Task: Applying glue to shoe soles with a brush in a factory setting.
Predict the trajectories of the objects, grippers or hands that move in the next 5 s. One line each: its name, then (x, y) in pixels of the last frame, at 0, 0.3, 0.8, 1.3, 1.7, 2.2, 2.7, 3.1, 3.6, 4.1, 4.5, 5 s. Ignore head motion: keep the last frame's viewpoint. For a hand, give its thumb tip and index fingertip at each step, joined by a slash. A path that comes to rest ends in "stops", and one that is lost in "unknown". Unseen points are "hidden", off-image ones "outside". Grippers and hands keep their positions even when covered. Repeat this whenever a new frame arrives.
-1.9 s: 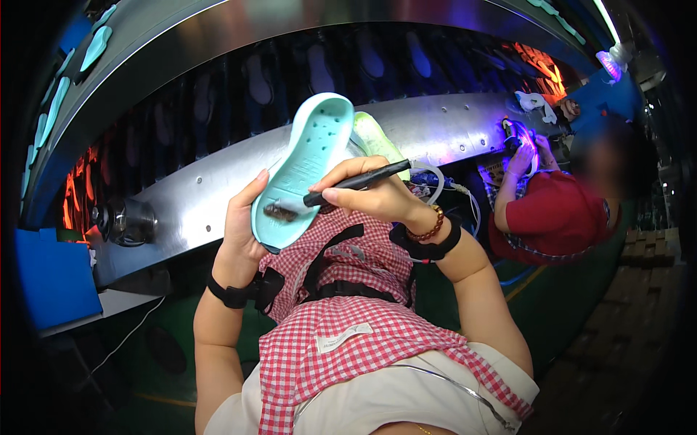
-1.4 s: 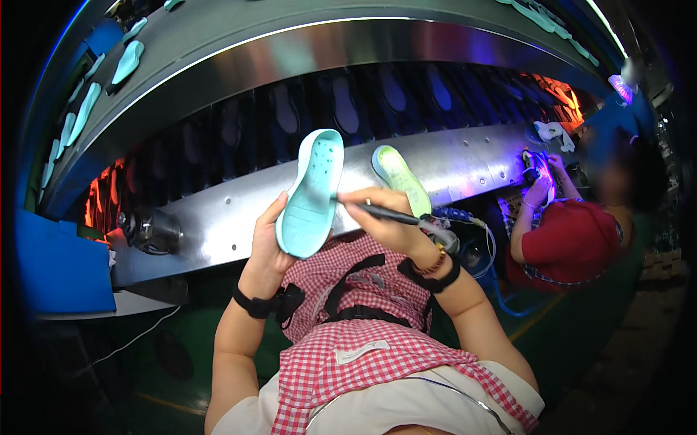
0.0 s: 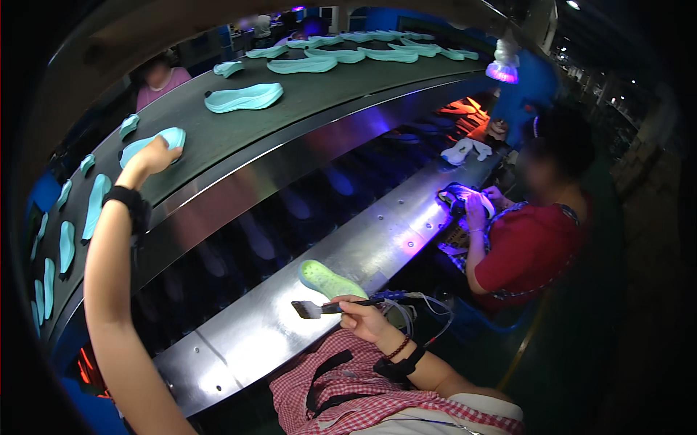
turquoise shoe sole: (153, 146) (162, 169) (138, 265) (275, 343) (285, 348) (279, 358) (247, 353) (228, 348) (224, 350) (266, 326) (291, 348) (274, 358)
black glue brush with feed tube: (335, 308) (336, 309) (329, 306) (296, 327) (276, 321) (287, 332) (306, 375) (301, 348) (305, 357) (310, 360) (326, 374) (315, 355)
left hand: (179, 151)/(165, 144) (158, 177)/(150, 179) (136, 300)/(146, 283) (232, 343)/(264, 323) (245, 347)/(271, 325) (234, 353)/(266, 334) (213, 359)/(236, 330) (190, 368)/(205, 327) (184, 365)/(208, 325) (242, 351)/(264, 336) (260, 356)/(284, 349) (224, 379)/(248, 367)
right hand: (344, 305)/(335, 301) (346, 306)/(336, 301) (327, 311)/(321, 301) (293, 335)/(283, 327) (270, 333)/(264, 324) (281, 349)/(273, 340) (294, 377)/(282, 370) (303, 362)/(289, 353) (309, 366)/(296, 360) (311, 377)/(297, 371) (334, 379)/(316, 380) (326, 366)/(311, 364)

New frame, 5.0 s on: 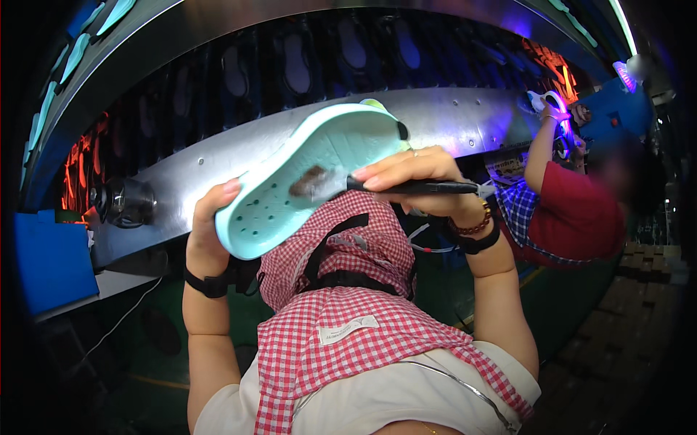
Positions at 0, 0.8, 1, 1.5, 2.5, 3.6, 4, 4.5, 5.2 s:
turquoise shoe sole: (308, 177) (261, 171) (264, 177) (228, 169) (245, 113) (317, 179) (301, 163) (315, 139) (289, 129)
black glue brush with feed tube: (381, 185) (329, 227) (351, 186) (350, 228) (334, 209) (383, 219) (383, 168) (346, 153) (349, 167)
left hand: (228, 186)/(264, 181) (199, 166)/(259, 134) (194, 169)/(258, 134) (152, 185)/(208, 121) (200, 153)/(250, 109) (276, 160)/(302, 163) (253, 150)/(282, 155) (279, 140)/(304, 143) (255, 134)/(290, 129)
right hand: (386, 208)/(372, 195) (320, 219)/(314, 208) (332, 212)/(323, 196) (345, 240)/(326, 225) (330, 217)/(313, 199) (371, 226)/(349, 222) (381, 192)/(361, 181) (324, 157)/(318, 158) (335, 174)/(326, 158)

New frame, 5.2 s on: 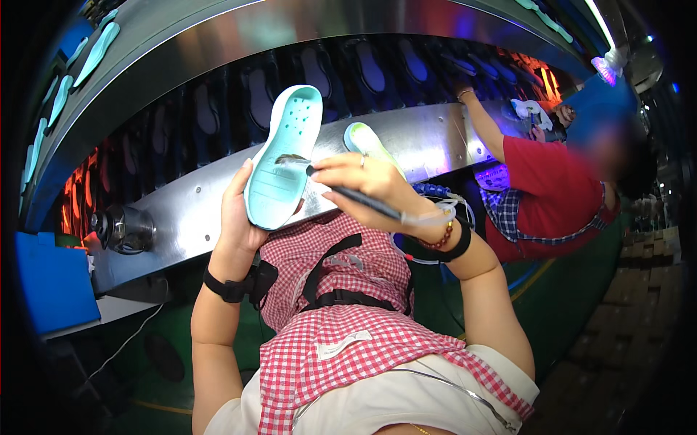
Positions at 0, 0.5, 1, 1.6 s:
turquoise shoe sole: (284, 157) (294, 158) (298, 166) (295, 174)
black glue brush with feed tube: (341, 188) (329, 210) (331, 211) (341, 193)
left hand: (253, 162)/(285, 157) (258, 162)/(291, 155) (262, 165)/(298, 163) (258, 171)/(293, 170)
right hand: (329, 196)/(320, 182) (341, 235)/(328, 218) (348, 234)/(331, 217) (351, 217)/(338, 205)

